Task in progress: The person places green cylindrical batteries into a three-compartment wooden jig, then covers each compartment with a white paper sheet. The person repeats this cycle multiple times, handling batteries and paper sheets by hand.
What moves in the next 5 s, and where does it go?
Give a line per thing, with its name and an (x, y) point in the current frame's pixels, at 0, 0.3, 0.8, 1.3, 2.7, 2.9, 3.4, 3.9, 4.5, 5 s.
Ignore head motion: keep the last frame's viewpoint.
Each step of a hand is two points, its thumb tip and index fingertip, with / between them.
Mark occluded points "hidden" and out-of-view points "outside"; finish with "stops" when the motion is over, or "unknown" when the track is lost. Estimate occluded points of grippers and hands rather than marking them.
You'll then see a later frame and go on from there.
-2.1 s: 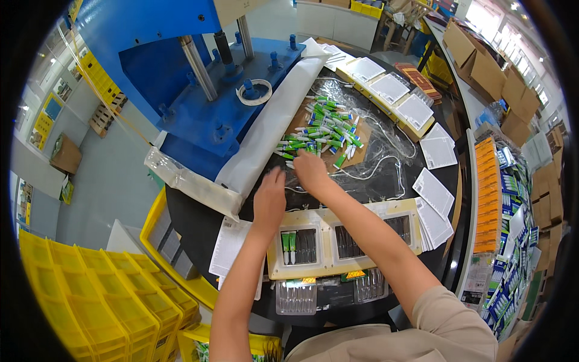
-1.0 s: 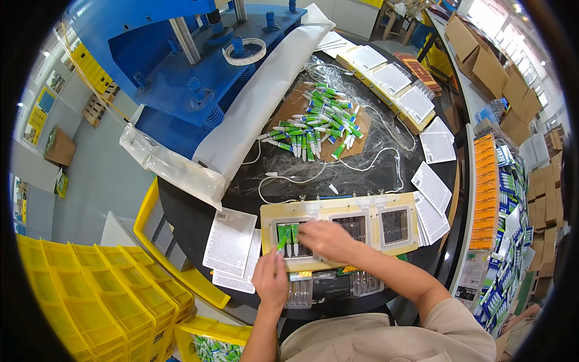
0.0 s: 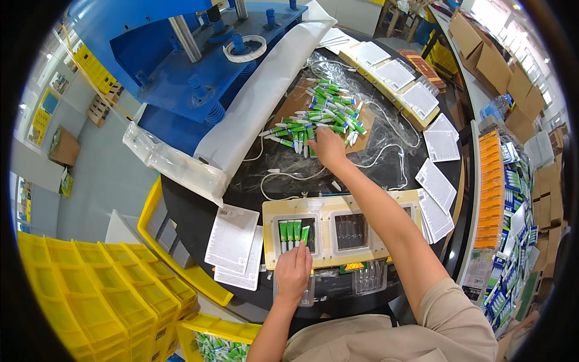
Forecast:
green and white tube: (312, 143) (323, 152) (317, 231) (310, 229) stops
green and white tube: hidden hidden hidden hidden (308, 201) (332, 231) (341, 225) (346, 228) stops
green and white tube: hidden hidden hidden hidden (321, 153) (369, 202) (355, 226) stops
green and white tube: hidden hidden hidden hidden hidden hidden (345, 145) (338, 148) (356, 227) (358, 223)
green and white tube: hidden hidden hidden hidden hidden hidden hidden (294, 144) (325, 221) (365, 260)
left hand: (306, 251)/(304, 243) (313, 248)/(307, 236) (310, 253)/(306, 238) (307, 253)/(303, 238) (289, 208)/(288, 203) (319, 241)/(320, 231) (335, 254)/(340, 243) (296, 159)/(292, 154) (301, 209)/(301, 207) (350, 273)/(350, 253)
right hand: (309, 141)/(317, 138) (324, 163)/(328, 157) (322, 249)/(317, 234) (315, 249)/(310, 237) (322, 164)/(328, 160) (361, 213)/(361, 206) (360, 231)/(356, 222) (341, 149)/(341, 144) (350, 237)/(356, 226) (346, 133)/(350, 126)

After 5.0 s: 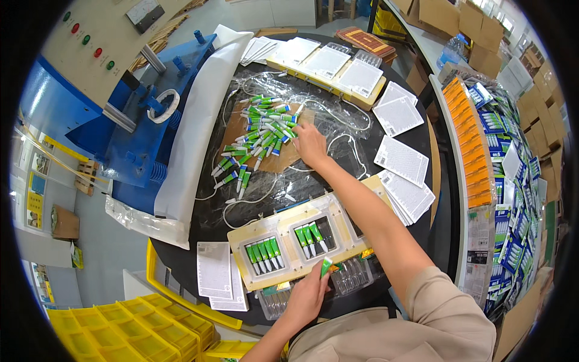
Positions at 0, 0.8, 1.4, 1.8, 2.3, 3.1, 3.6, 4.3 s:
green and white tube: (326, 267) (321, 227) stops
green and white tube: (294, 131) (325, 157) (325, 225) (327, 229) stops
left hand: (327, 277)/(322, 258) (324, 257)/(327, 237) (325, 256)/(324, 240) (323, 256)/(324, 240) (324, 252)/(323, 233) (325, 250)/(322, 231) (313, 244)/(308, 225) (243, 197)/(239, 191)
right hand: (293, 140)/(295, 132) (324, 171)/(328, 163) (333, 248)/(327, 231) (330, 246)/(332, 229) (328, 237)/(335, 225) (330, 246)/(327, 231) (327, 192)/(326, 186) (361, 229)/(357, 219)

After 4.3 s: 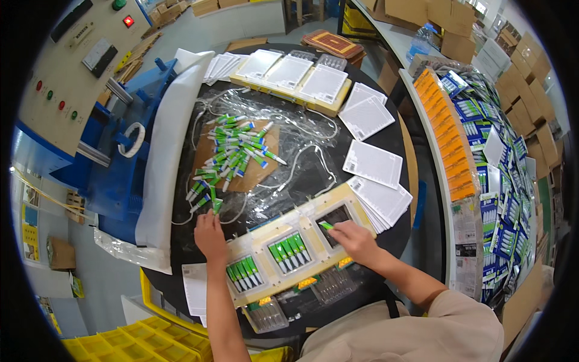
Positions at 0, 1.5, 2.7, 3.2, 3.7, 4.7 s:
green and white tube: (216, 205) (326, 221) (329, 226) stops
green and white tube: hidden hidden hidden hidden (241, 157) (339, 217)
green and white tube: hidden hidden hidden hidden (274, 160) (348, 215)
left hand: (219, 217)/(214, 212) (336, 255)/(328, 234) (337, 252)/(331, 230) (337, 252)/(331, 228) (247, 164)/(241, 162) (354, 236)/(357, 225)
right hand: (337, 238)/(330, 229) (344, 237)/(338, 225) (345, 234)/(343, 222) (327, 211)/(326, 207) (277, 164)/(278, 159) (370, 221)/(369, 214)

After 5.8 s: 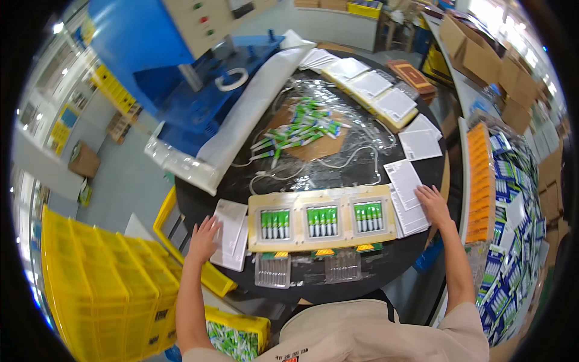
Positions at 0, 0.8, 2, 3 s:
white printed card: (405, 184) (367, 219) stops
white printed card: (227, 228) (229, 220) (272, 226) (275, 218)
white printed card: (413, 214) (413, 214) (408, 206) (322, 225)
left hand: (214, 246)/(220, 224) (221, 238)/(223, 226) (319, 247)/(311, 222) (297, 251)/(289, 224)
right hand: (424, 203)/(416, 191) (382, 247)/(379, 235) (417, 233)/(410, 219) (322, 254)/(322, 232)

